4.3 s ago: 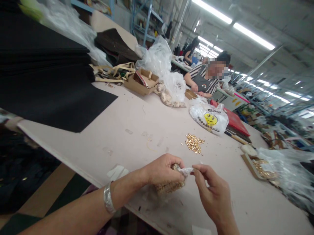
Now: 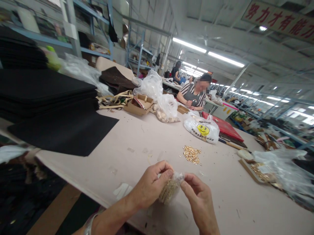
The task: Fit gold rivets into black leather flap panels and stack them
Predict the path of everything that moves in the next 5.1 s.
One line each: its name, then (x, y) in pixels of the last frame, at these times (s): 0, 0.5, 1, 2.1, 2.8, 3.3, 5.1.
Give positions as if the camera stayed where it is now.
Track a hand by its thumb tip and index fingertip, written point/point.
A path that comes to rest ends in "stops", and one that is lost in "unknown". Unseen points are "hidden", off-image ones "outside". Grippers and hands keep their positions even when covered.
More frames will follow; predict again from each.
small clear plastic bag: (173, 184) (175, 186) (173, 181) (166, 152) (159, 139) (157, 134) (156, 159)
bundle of gold rivets: (168, 191) (170, 192) (166, 188) (166, 155) (158, 142) (154, 141) (154, 164)
left hand: (173, 170)/(173, 178) (176, 178)/(173, 184) (161, 163)/(160, 171) (170, 150)/(170, 152) (158, 134)/(159, 134) (155, 129)/(158, 125) unknown
right hand: (181, 182)/(178, 177) (183, 174)/(180, 175) (190, 169)/(188, 172) (172, 149)/(172, 157) (164, 124)/(163, 121) (165, 123)/(164, 121) (168, 157)/(168, 165)

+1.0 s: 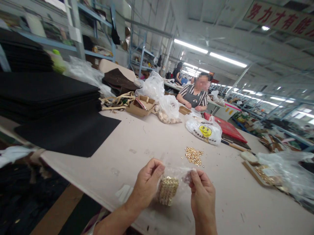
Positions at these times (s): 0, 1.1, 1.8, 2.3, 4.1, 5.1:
small clear plastic bag: (175, 183) (168, 154) (160, 140) (158, 135) (158, 161) (156, 162)
bundle of gold rivets: (168, 190) (168, 156) (159, 144) (156, 143) (156, 165) (152, 175)
left hand: (163, 165)/(162, 172) (171, 152)/(172, 154) (159, 135)/(160, 135) (156, 130)/(160, 126) unknown
right hand: (192, 171)/(190, 173) (174, 150)/(174, 158) (166, 125)/(164, 122) (167, 124)/(165, 122) (170, 159)/(170, 167) (156, 167)/(160, 158)

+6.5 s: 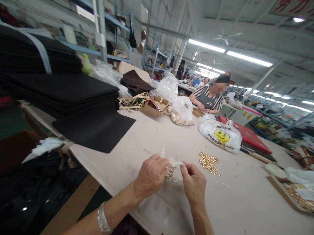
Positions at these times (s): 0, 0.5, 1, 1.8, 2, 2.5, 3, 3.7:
small clear plastic bag: (173, 171) (170, 167) (173, 168) (179, 165) (178, 162) (191, 141) (191, 147) (236, 225)
bundle of gold rivets: (169, 173) (167, 169) (166, 168) (171, 158) (169, 161) (172, 162) (174, 159) (174, 159)
left hand: (169, 164)/(170, 170) (160, 158)/(156, 145) (159, 150)/(159, 154) (178, 145)/(175, 148) (183, 144)/(180, 146) (195, 121)/(187, 127) (177, 124)/(173, 128) (209, 180)/(201, 179)
right hand: (182, 165)/(180, 164) (182, 166)/(181, 163) (185, 163)/(183, 163) (189, 163)/(183, 163) (186, 164)/(180, 164) (183, 164)/(179, 158) (184, 167)/(183, 163) outside/(243, 229)

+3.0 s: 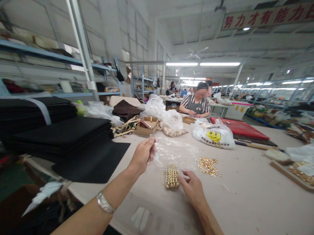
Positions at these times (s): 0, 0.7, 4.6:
small clear plastic bag: (174, 154) (230, 218) hidden
left hand: (156, 138)/(156, 142) (194, 180)/(191, 182) unknown
right hand: (178, 176)/(178, 173) (258, 234)/(242, 222) unknown

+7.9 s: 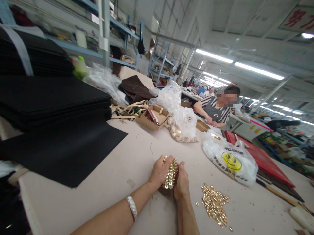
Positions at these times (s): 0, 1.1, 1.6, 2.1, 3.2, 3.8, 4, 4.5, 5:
right hand: (182, 161)/(170, 163) (176, 161)/(172, 170) unknown

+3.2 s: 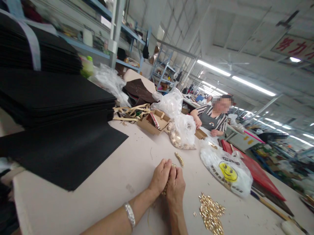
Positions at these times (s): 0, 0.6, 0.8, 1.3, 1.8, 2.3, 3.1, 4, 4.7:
bundle of gold rivets: (166, 185) (169, 181) (168, 179) (165, 182) (167, 181) (162, 175) (163, 174) (170, 183) (170, 182)
left hand: (170, 160)/(169, 169) (170, 159)/(169, 168) (169, 158)/(168, 167) (174, 163)/(171, 167) (170, 158)/(167, 165) (160, 150)/(160, 159) (169, 155)/(169, 161) (173, 164)/(173, 171) (174, 165)/(173, 173)
right hand: (173, 166)/(169, 172) (178, 168)/(170, 172) (176, 168)/(169, 172) (174, 170)/(168, 174) (178, 169)/(174, 169) (185, 168)/(181, 169) (169, 161)/(165, 165) (177, 167)/(172, 169) (180, 168)/(173, 170)

